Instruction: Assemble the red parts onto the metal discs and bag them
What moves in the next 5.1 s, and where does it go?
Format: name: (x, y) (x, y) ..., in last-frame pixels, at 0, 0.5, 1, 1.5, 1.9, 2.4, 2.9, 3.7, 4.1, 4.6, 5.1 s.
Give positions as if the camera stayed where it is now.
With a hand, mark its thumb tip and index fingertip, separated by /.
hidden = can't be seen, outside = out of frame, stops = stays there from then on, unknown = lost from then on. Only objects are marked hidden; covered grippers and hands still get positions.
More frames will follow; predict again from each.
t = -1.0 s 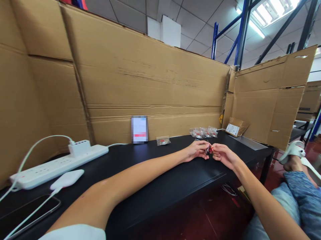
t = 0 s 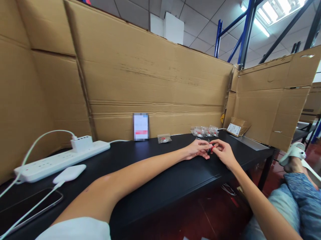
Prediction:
metal disc with red parts: (210, 151) (209, 152) (208, 153) (209, 152) (207, 149) (208, 146) (214, 142) (213, 143) (219, 142) (219, 142) (214, 143)
clear zip bag: hidden hidden (202, 139) (202, 139) (202, 139) (202, 139) (207, 141) (203, 142) (211, 140) (214, 140) (212, 144)
left hand: (212, 146)/(212, 148) (212, 149)/(214, 151) (213, 151)/(214, 153) (212, 148)/(213, 151) (208, 145)/(211, 150) (209, 142)/(211, 148) (205, 136)/(206, 143) (200, 139)/(199, 139) (208, 138)/(205, 139) (210, 138)/(208, 137) (214, 148)/(216, 144)
right hand: (211, 147)/(210, 145) (211, 151)/(207, 147) (211, 154)/(205, 149) (212, 152)/(210, 151) (211, 151)/(209, 149) (212, 149)/(211, 148) (215, 145)/(216, 145) (215, 144)/(216, 145) (220, 143)/(221, 144) (222, 143)/(222, 144) (216, 145)/(216, 145)

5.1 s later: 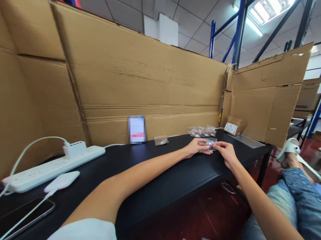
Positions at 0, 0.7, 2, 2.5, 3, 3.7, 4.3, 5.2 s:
metal disc with red parts: (210, 143) (205, 145) (210, 153) (211, 154) (213, 154) (212, 156) (212, 157) (215, 152)
clear zip bag: (209, 144) (205, 145) (210, 150) (211, 151) (212, 151) (211, 154) (211, 154) (214, 150)
left hand: (211, 148)/(212, 144) (210, 143)/(209, 141) (210, 141)/(209, 143) (208, 142)/(209, 141) (208, 141)/(208, 143) (214, 145)/(211, 147) (213, 146)/(211, 148) (210, 142)/(211, 145)
right hand: (212, 145)/(213, 145) (210, 144)/(208, 144) (213, 144)/(217, 144) (216, 144)/(215, 142) (214, 142)/(217, 141) (210, 146)/(212, 146) (211, 146)/(212, 146) (217, 141)/(219, 142)

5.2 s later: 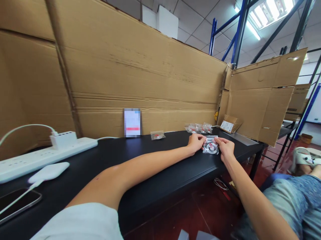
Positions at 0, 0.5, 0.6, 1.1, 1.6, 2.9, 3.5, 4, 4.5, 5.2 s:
metal disc with red parts: (212, 147) (208, 146) (208, 147) (173, 141) (169, 136) stops
clear zip bag: (211, 145) (208, 144) (208, 145) (173, 139) (169, 135) (166, 134) stops
clear zip bag: hidden hidden hidden (189, 129) (189, 129) (191, 144) (193, 147) (193, 148) (197, 145) (201, 145)
shiny metal disc: hidden hidden hidden hidden hidden (191, 146) (191, 150) (193, 151) (194, 149) (199, 148)
left hand: (207, 138)/(208, 142) (203, 139)/(205, 141) (203, 139)/(204, 140) (168, 135)/(170, 135) (164, 132)/(161, 130) (189, 140)/(186, 140) (197, 142)/(194, 143) (199, 142)/(198, 144) (198, 141)/(198, 142) (199, 145)/(201, 141)
right hand: (214, 137)/(215, 138) (217, 139)/(217, 140) (216, 139)/(216, 140) (215, 140)/(215, 142) (214, 141)/(214, 142) (210, 142)/(210, 144) (202, 148)/(200, 147) (200, 148)/(199, 147) (210, 141)/(208, 142) (207, 142)/(204, 143)

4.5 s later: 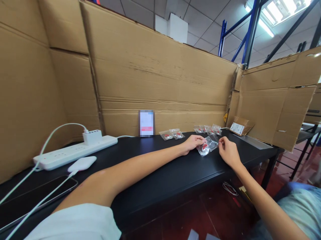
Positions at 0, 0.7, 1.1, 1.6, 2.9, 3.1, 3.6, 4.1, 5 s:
clear zip bag: (207, 146) (211, 146) (213, 146) (214, 146) (207, 138) stops
shiny metal disc: (204, 149) (209, 149) (209, 149) (210, 149) (212, 148) (209, 145) (209, 146) (209, 147) (207, 148)
left hand: (207, 142)/(207, 143) (209, 146)/(211, 142) (212, 146)/(209, 141) (214, 144)/(210, 143) (210, 147)/(213, 146) (207, 145)/(209, 145) (209, 143)/(210, 146) (207, 145)/(209, 147) (206, 146)/(207, 147)
right hand: (220, 143)/(218, 143) (217, 143)/(214, 144) (215, 145)/(213, 147) (215, 147)/(214, 147) (223, 140)/(223, 142) (220, 144)/(219, 146) (213, 147)/(211, 145) (214, 147)/(215, 150) (222, 145)/(220, 147)

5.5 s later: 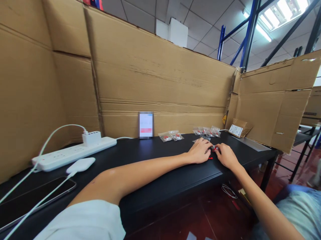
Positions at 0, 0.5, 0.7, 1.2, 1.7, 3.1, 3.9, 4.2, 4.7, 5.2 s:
shiny metal disc: (211, 148) hidden hidden hidden (213, 151) (195, 144) (199, 146) stops
small red plastic part: (216, 149) (214, 151) (215, 152) hidden hidden (201, 144) stops
left hand: (211, 150)/(214, 148) (213, 153)/(217, 155) (213, 153)/(217, 155) (213, 154)/(216, 156) (213, 152)/(215, 152) (196, 146)/(195, 142) (201, 146)/(201, 147) (199, 147)/(202, 146) (201, 146)/(201, 147) (201, 146)/(200, 145)
right hand: (217, 150)/(215, 149) (215, 152)/(214, 152) (216, 151)/(215, 154) (216, 148)/(217, 153) (218, 150)/(218, 151) (199, 146)/(197, 145) (202, 145)/(200, 147) (203, 145)/(201, 148) (202, 146)/(200, 148) (201, 148)/(200, 147)

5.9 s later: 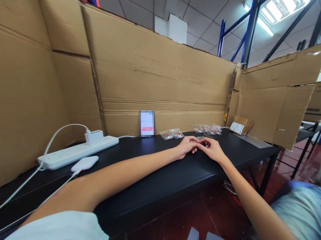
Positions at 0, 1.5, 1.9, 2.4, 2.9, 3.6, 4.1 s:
small red plastic part: hidden hidden hidden (208, 154) (210, 155) (215, 146) (206, 145)
left hand: (201, 145)/(199, 143) (202, 148)/(201, 149) (200, 149)/(200, 144) (207, 147)/(204, 150) (203, 148)/(204, 146) (202, 144)/(204, 146) (207, 142)/(206, 147)
right hand: (198, 145)/(199, 144) (218, 145)/(214, 144) (213, 150)/(216, 152) (209, 152)/(207, 154) (213, 154)/(212, 156) (215, 147)/(213, 147) (207, 145)/(203, 146)

